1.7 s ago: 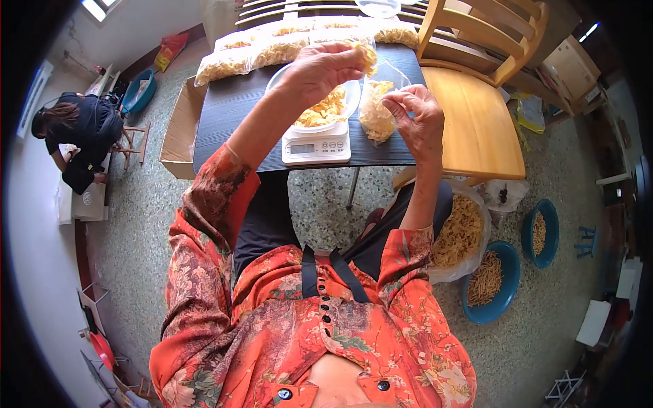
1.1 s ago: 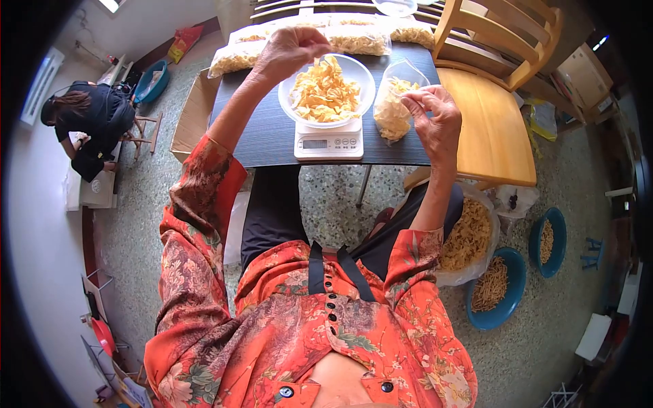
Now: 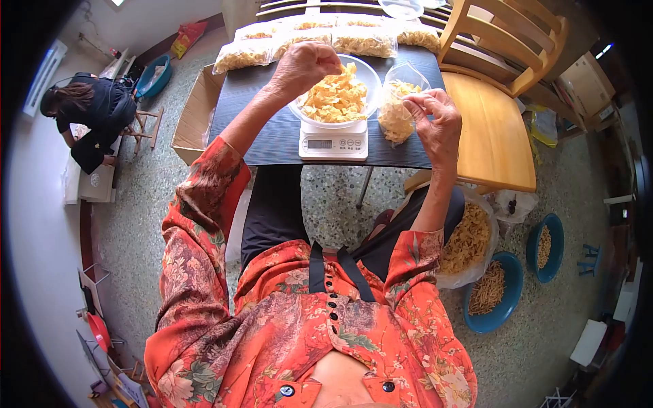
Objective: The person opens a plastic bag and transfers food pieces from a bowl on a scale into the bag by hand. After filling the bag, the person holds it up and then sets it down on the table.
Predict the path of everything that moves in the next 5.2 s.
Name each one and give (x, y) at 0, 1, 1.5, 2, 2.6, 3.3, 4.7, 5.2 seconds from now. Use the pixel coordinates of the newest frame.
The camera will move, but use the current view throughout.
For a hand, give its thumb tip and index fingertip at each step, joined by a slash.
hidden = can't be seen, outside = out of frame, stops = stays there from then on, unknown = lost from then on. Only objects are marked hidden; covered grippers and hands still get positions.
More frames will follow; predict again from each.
clump of yellow dried food pieces: hidden hidden hidden (330, 71) (327, 62) (404, 74) hidden hidden
left hand: (338, 71)/(337, 65) (388, 63)/(387, 56) (325, 82)/(325, 68) (325, 71)/(323, 68) (316, 50)/(317, 52) (400, 69)/(398, 67) (337, 92)/(352, 77) (335, 69)/(334, 69)

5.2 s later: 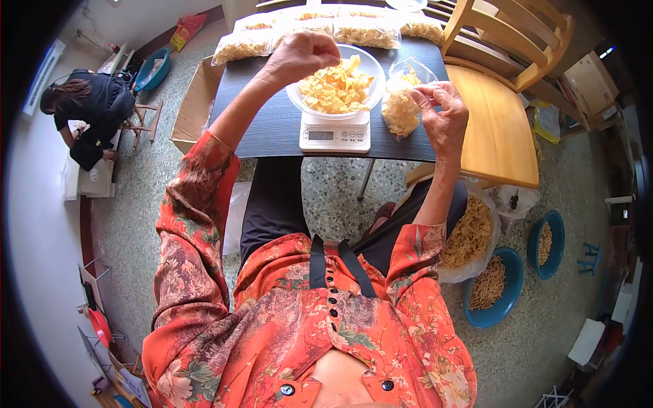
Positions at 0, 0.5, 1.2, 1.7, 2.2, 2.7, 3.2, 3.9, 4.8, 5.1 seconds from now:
clump of yellow dried food pieces: (343, 64) (339, 45) (408, 59) (413, 80) hidden hidden hidden hidden hidden hidden
clump of yellow dried food pieces: hidden hidden hidden hidden hidden hidden hidden (340, 89) (335, 65) (335, 57)
left hand: (337, 60)/(336, 59) (321, 31)/(327, 31) (400, 45)/(400, 44) (423, 67)/(428, 62) (397, 110)/(417, 87) (398, 89)/(402, 84) (393, 73)/(397, 71) (331, 106)/(335, 95) (328, 63)/(325, 60) (326, 56)/(322, 52)
right hand: (412, 94)/(418, 90) (412, 94)/(417, 91) (410, 94)/(415, 88) (417, 97)/(421, 93) (422, 94)/(426, 90) (421, 90)/(428, 86) (425, 89)/(430, 86) (427, 82)/(434, 80) (416, 83)/(422, 80) (415, 83)/(421, 80)

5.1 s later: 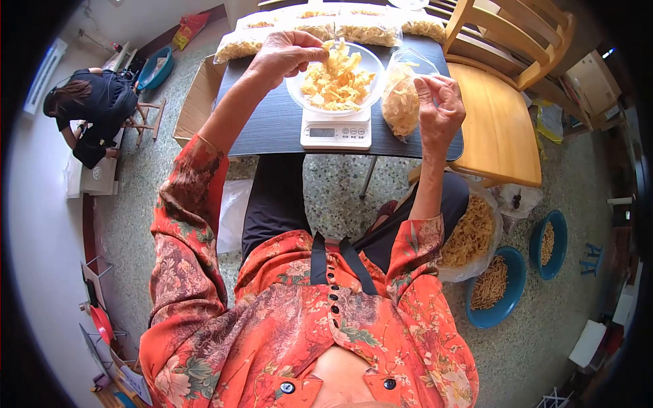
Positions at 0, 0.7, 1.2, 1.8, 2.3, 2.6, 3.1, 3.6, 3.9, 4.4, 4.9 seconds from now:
clump of yellow dried food pieces: (336, 54) (393, 42) (410, 81) hidden hidden hidden hidden hidden hidden hidden hidden
clump of yellow dried food pieces: hidden hidden hidden hidden hidden (364, 80) (355, 42) (408, 72) hidden hidden hidden
left hand: (327, 53)/(323, 49) (384, 31)/(383, 30) (406, 75)/(420, 70) (371, 49)/(373, 46) (366, 79)/(360, 67) (361, 82)/(358, 75) (350, 44)/(347, 40) (412, 62)/(412, 54) (434, 71)/(406, 79) (359, 72)/(356, 65) (364, 91)/(359, 76)
right hand: (416, 80)/(422, 76) (408, 86)/(414, 82) (412, 90)/(419, 88) (420, 88)/(426, 87) (416, 88)/(422, 87) (416, 87)/(422, 86) (413, 88)/(419, 87) (408, 91)/(416, 90) (408, 90)/(415, 88) (415, 87)/(422, 87) (412, 85)/(420, 85)

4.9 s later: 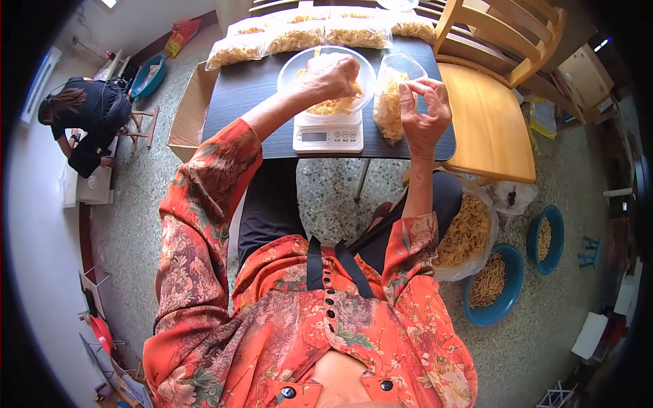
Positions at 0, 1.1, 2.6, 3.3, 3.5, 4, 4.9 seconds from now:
clump of yellow dried food pieces: hidden hidden (344, 70) (329, 48) (342, 43) (397, 66) hidden
left hand: (354, 94)/(349, 79) (391, 65)/(389, 55) (332, 75)/(331, 69) (318, 47)/(320, 46) (325, 39)/(331, 38) (388, 72)/(387, 65) (349, 72)/(350, 66)
right hand: (402, 87)/(409, 87) (388, 90)/(395, 87) (394, 91)/(401, 89) (394, 93)/(400, 92) (392, 93)/(399, 92) (386, 95)/(391, 92) (381, 99)/(386, 96)

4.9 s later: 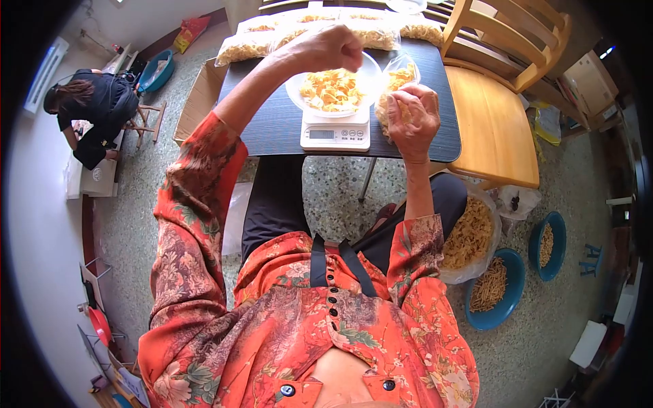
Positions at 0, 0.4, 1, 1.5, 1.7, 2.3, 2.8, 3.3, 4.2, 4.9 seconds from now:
clump of yellow dried food pieces: hidden hidden (348, 67) (387, 41) (402, 80) hidden hidden hidden hidden hidden
left hand: (359, 70)/(360, 65) (343, 108)/(361, 100) (347, 75)/(346, 71) (389, 53)/(386, 52) (401, 75)/(398, 69) (394, 94)/(390, 88) (359, 68)/(357, 66) (335, 92)/(341, 84) (332, 53)/(332, 50) (334, 58)/(334, 56)

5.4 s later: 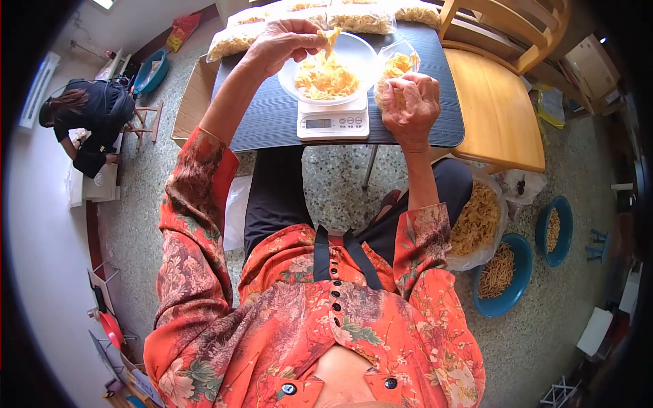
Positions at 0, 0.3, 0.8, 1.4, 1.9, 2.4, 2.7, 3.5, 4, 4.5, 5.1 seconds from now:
clear plastic bag of dried food: (394, 76) (394, 77) (395, 75) (398, 86) (394, 94) (393, 93) (396, 84) (394, 81) stops
clump of yellow dried food pieces: (330, 42) (325, 35) (359, 27) (408, 72) hidden hidden hidden hidden hidden hidden hidden
clump of yellow dried food pieces: hidden hidden hidden hidden hidden hidden hidden hidden hidden (343, 82) (342, 33)
left hand: (323, 36)/(324, 37) (320, 28)/(320, 29) outside (406, 72)/(405, 65) (404, 80)/(408, 75) (411, 73)/(416, 70) (335, 63)/(338, 56) (336, 64)/(340, 58) (345, 89)/(352, 70) (344, 78)/(345, 73) (330, 31)/(334, 32)
right hand: (388, 84)/(394, 81) (388, 85)/(395, 82) (386, 85)/(390, 83) (395, 86)/(401, 84) (398, 87)/(403, 86) (403, 88)/(408, 88) (400, 88)/(406, 89) (396, 88)/(403, 87) (395, 87)/(402, 87) stops

